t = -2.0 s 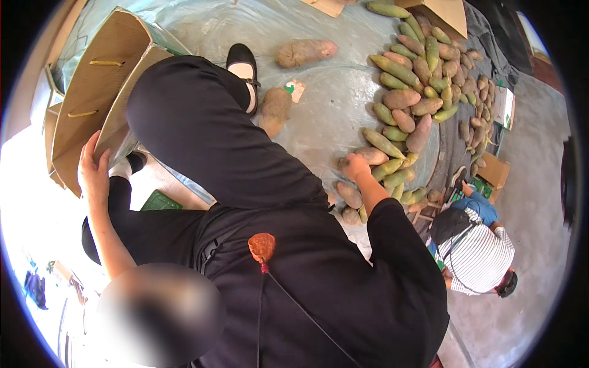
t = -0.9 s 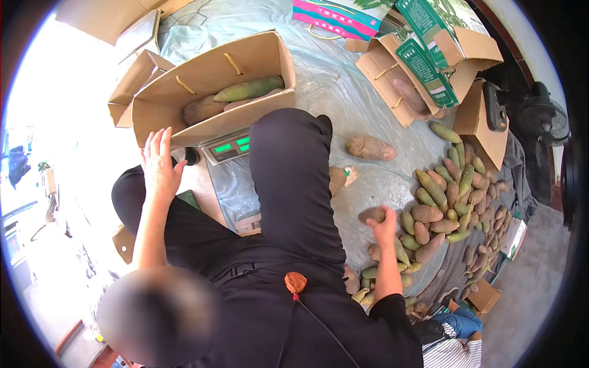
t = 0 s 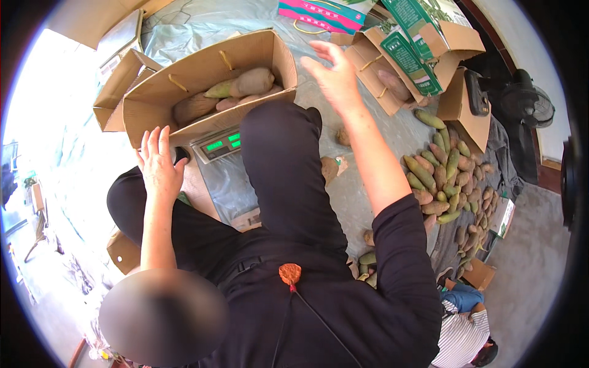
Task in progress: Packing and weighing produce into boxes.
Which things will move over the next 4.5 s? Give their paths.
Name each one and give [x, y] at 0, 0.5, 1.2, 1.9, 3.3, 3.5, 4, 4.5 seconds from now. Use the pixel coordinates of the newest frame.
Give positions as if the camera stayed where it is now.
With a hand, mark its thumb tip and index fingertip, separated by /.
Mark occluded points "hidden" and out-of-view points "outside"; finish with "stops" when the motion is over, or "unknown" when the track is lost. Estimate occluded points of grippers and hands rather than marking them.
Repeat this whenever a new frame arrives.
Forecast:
long green radish: [393, 229] [393, 229] [386, 223] [391, 233] [192, 115] stops
left hand: [179, 161]/[165, 126] [172, 155]/[163, 122] [168, 161]/[159, 125] [174, 162]/[159, 124] [184, 158]/[167, 123] [183, 156]/[166, 122] [176, 152]/[165, 119] [178, 146]/[167, 115]
right hand: [301, 62]/[310, 43] [350, 206]/[355, 202] [386, 228]/[390, 219] [377, 230]/[380, 222] [188, 81]/[191, 59] [302, 60]/[300, 45] [353, 203]/[354, 200] [347, 239]/[350, 231]

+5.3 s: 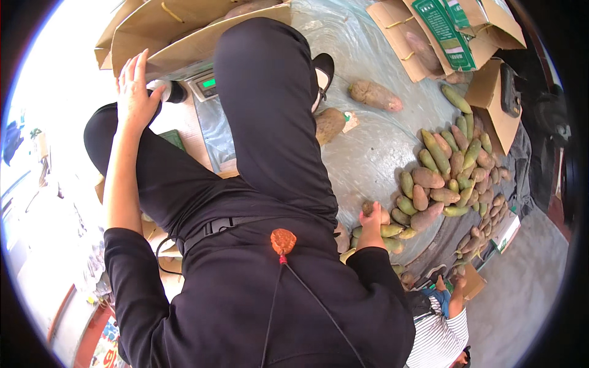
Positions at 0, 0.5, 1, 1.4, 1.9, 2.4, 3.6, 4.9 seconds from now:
thick pink radish with brown end: [375, 213] [344, 187] [342, 174] [365, 144] outside [172, 31] [183, 27] [183, 27]
left hand: [157, 84]/[146, 49] [158, 81]/[149, 47] [158, 87]/[145, 51] [162, 91]/[149, 58] [164, 91]/[151, 58] [164, 88]/[152, 55] [143, 82]/[137, 55] [156, 75]/[143, 46]
right hand: [376, 201]/[378, 203] [344, 177]/[359, 170] [326, 180]/[339, 175] [357, 149]/[371, 142] outside [178, 15]/outside [325, 191]/[326, 188] [372, 198]/[368, 203]

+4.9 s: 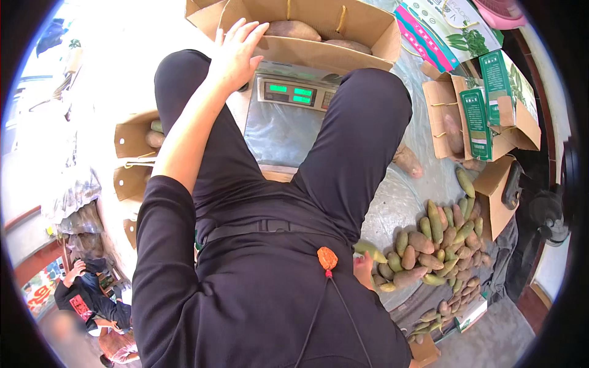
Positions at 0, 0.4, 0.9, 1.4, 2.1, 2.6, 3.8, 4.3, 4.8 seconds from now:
cardboard produce box with yellow handle ends: [308, 35] [308, 35] [308, 35] [308, 35] [308, 35] [308, 35] [216, 4] [141, 55] [152, 71]
left hand: [257, 54]/[265, 24] [250, 51]/[261, 21] [259, 53]/[269, 22] [257, 51]/[263, 19] [244, 27]/outside [230, 11]/[220, 11] [152, 22]/[152, 24] [99, 77]/[96, 81] [127, 125]/[126, 126]
right hand: [367, 248]/[361, 251] [362, 244]/[362, 244] [366, 234]/[368, 233] [366, 230]/[371, 227] [390, 193]/[392, 191] [418, 53]/[423, 66] outside [201, 22]/[210, 23] [207, 58]/[215, 60]

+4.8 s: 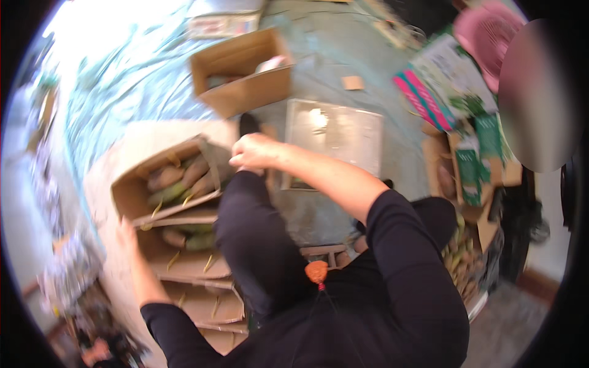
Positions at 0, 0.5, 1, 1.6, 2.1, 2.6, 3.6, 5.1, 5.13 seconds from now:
green and white box with yellow rope handle: [492, 147] [492, 147] [511, 157] [508, 155] [500, 187] [420, 107] [388, 137] [376, 137] [374, 136]
tapered green radish: [409, 282] [409, 282] [409, 282] [409, 282] [409, 282] [409, 282] [409, 282] [421, 242] [426, 236]
left hand: [144, 206]/[142, 206] [160, 189]/[152, 182] [311, 167]/[316, 150] [301, 167]/[304, 151] [313, 161]/[317, 148] [312, 160]/[320, 132] [335, 162]/[359, 132] [346, 172]/[346, 164] [345, 172]/[346, 164]
right hand: [249, 160]/[255, 159] [405, 139]/[404, 137] [504, 181]/[502, 183] [515, 174]/[511, 173] [519, 210]/[517, 201] [455, 177]/[455, 167] [428, 245]/[429, 241] [407, 252]/[416, 245] [412, 248]/[422, 238]

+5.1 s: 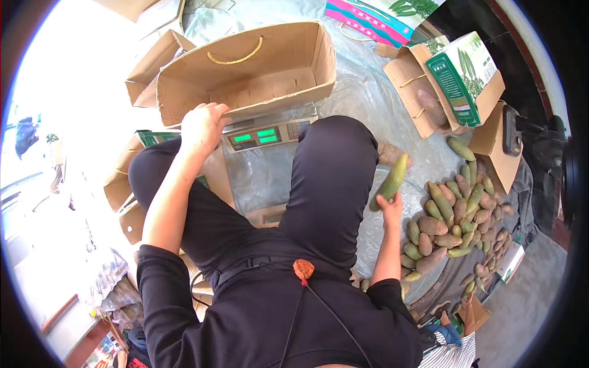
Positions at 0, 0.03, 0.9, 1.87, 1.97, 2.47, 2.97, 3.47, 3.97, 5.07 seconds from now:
tapered green radish: [390, 181] [391, 172] [265, 98] [272, 76] stops
cardboard box of mostly green radishes: [133, 221] [133, 221] [133, 221] [133, 221] [133, 221] [133, 221] [133, 221] [133, 221] [133, 221] [174, 278]
cardboard box of mixed radishes: [136, 269] [136, 269] [136, 269] [136, 269] [136, 269] [136, 269] [163, 270] [197, 296] [159, 327] [159, 327]
left hand: [225, 120]/[224, 112] [224, 121]/[224, 113] [229, 122]/[229, 116] [231, 118]/[226, 89] [199, 121]/[188, 94] [159, 258]/[144, 265] [193, 273]/[196, 273] [223, 304]/[227, 303] [177, 252]/[160, 241] [169, 269]/[165, 259]
right hand: [378, 197]/[390, 186] [380, 190]/[393, 177] [294, 95]/[286, 84] unknown

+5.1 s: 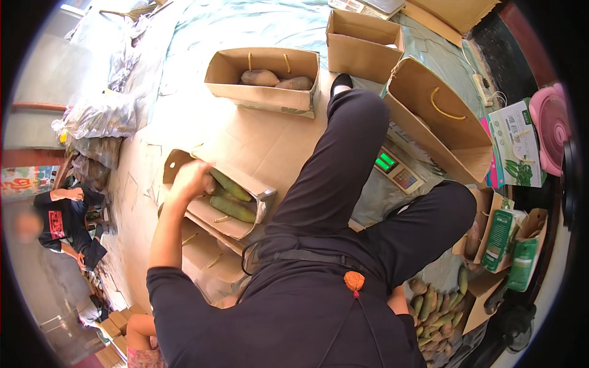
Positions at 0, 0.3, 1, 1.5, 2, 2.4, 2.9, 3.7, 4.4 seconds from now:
cardboard produce box with yellow handle ends: [263, 81] [269, 78] [251, 120] [245, 152] [307, 193] hidden hidden hidden hidden
muddy radish with pink tip: [437, 250] [437, 250] [437, 250] [437, 250] [437, 250] [437, 250] [433, 246] [423, 231] [414, 232]
oblong brown radish: hidden hidden hidden hidden hidden hidden hidden [414, 267] [421, 253]
left hand: [211, 179]/[217, 167] [259, 105]/[272, 79] [238, 145]/[245, 145] [230, 139]/[242, 128] [406, 112]/[433, 98] [398, 114]/[412, 111] stops

